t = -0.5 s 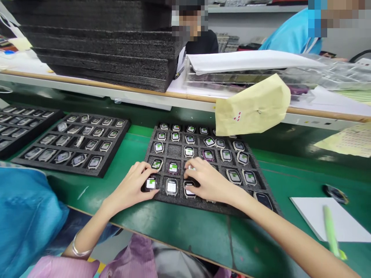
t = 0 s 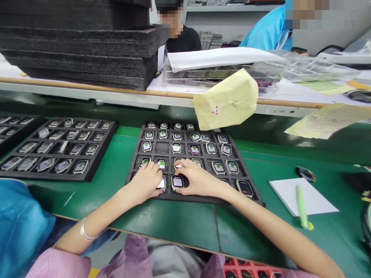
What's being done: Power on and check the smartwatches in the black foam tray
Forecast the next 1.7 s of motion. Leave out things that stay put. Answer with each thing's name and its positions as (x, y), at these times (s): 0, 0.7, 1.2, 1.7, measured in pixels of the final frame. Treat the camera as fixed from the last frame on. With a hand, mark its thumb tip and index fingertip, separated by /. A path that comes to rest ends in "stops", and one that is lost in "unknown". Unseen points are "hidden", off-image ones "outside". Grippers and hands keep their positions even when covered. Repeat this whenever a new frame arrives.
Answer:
silver smartwatch with white screen: (161, 184) (170, 156) (168, 166) (165, 167)
silver smartwatch with lit screen: (177, 182) (194, 164) (196, 171) (198, 175)
left hand: (159, 187)/(159, 177) (173, 165)/(170, 152) (171, 178)/(173, 155) (170, 162)/(171, 156)
right hand: (179, 188)/(176, 176) (189, 175)/(190, 152) (196, 167)/(189, 157) (200, 170)/(191, 159)

